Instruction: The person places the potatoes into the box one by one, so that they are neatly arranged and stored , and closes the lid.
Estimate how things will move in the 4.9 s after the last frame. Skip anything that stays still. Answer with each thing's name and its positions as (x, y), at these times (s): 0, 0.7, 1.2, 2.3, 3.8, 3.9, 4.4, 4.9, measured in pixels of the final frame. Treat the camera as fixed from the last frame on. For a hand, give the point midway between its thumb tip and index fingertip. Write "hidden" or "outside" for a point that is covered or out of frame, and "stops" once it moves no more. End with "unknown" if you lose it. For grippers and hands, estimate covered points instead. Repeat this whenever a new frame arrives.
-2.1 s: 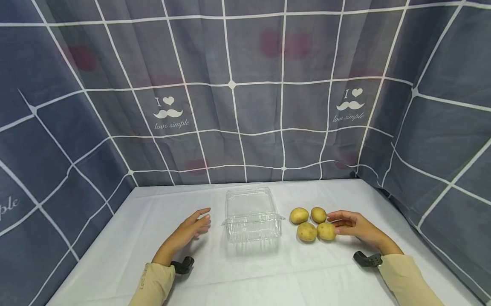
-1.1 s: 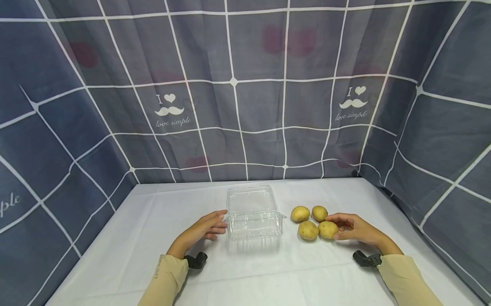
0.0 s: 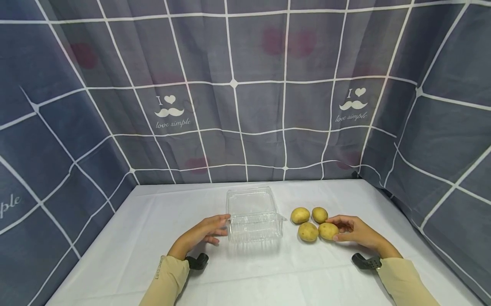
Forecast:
oval yellow potato: (328, 231) (330, 229) (331, 227) (329, 221) (317, 218) (316, 219) (312, 218) (306, 217)
left hand: (225, 221) (227, 226) (228, 230) stops
right hand: (331, 232) (332, 231) (333, 227) (332, 223) (318, 220) (317, 220) (312, 219) (307, 218)

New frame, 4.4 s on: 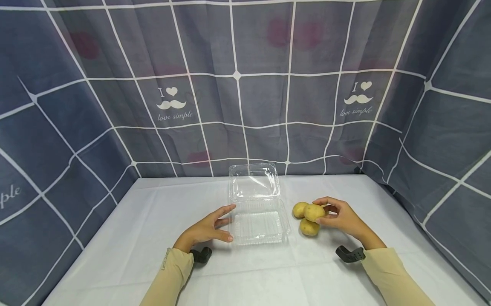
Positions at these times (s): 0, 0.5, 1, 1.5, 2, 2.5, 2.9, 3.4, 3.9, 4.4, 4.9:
oval yellow potato: (315, 213) (308, 212) (300, 211) (294, 212) (288, 213) (282, 213) (277, 213) (268, 213) (262, 215) (258, 216) (254, 219)
right hand: (315, 214) (309, 213) (301, 212) (295, 213) (288, 216) (282, 215) (277, 216) (268, 215) (262, 216) (257, 217) (253, 220)

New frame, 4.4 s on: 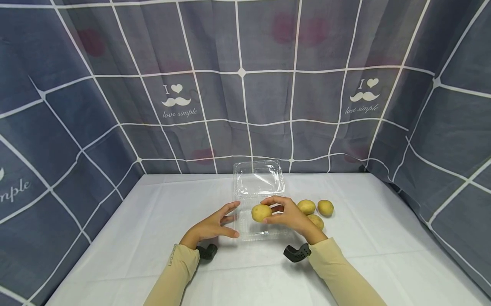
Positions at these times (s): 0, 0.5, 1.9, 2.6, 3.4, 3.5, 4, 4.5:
oval yellow potato: (262, 213) (258, 216) (251, 226) stops
right hand: (261, 214) (257, 218) (250, 228) (250, 228) (249, 221) (250, 220) (259, 214) (275, 211)

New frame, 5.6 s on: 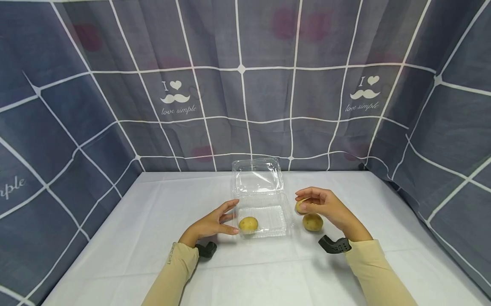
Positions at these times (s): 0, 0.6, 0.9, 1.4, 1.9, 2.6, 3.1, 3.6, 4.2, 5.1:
small round yellow potato: (325, 206) (325, 206) (325, 206) (325, 206) (325, 206) (325, 205) (325, 205) (325, 205) (324, 202) (318, 198)
right hand: (298, 203) (312, 198) (318, 197) (324, 196) (327, 199) (327, 204) (326, 206) (327, 205) (325, 202) (319, 198)

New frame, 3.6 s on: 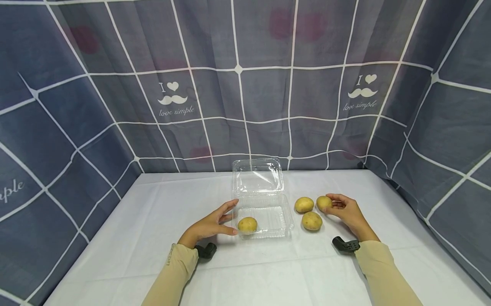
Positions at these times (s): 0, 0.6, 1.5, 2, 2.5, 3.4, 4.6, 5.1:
small round yellow potato: (324, 204) (322, 201) (316, 197) (312, 197) (309, 199) (299, 201) (285, 203) (279, 202)
right hand: (326, 205) (324, 201) (317, 197) (313, 197) (309, 198) (299, 202) (285, 204) (281, 203)

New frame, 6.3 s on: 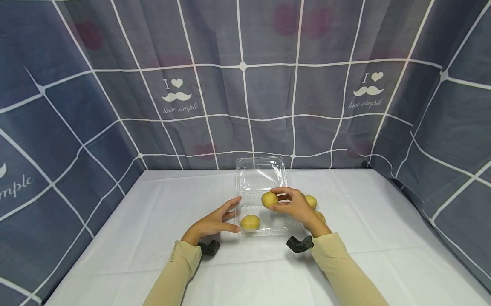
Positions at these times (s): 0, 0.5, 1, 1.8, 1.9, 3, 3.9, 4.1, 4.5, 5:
small round yellow potato: (269, 200) (265, 201) (260, 202) (255, 205) (255, 205) (247, 208) stops
right hand: (269, 201) (264, 201) (259, 203) (254, 206) (253, 206) (247, 209) (253, 209) (254, 208) (257, 206) (265, 205)

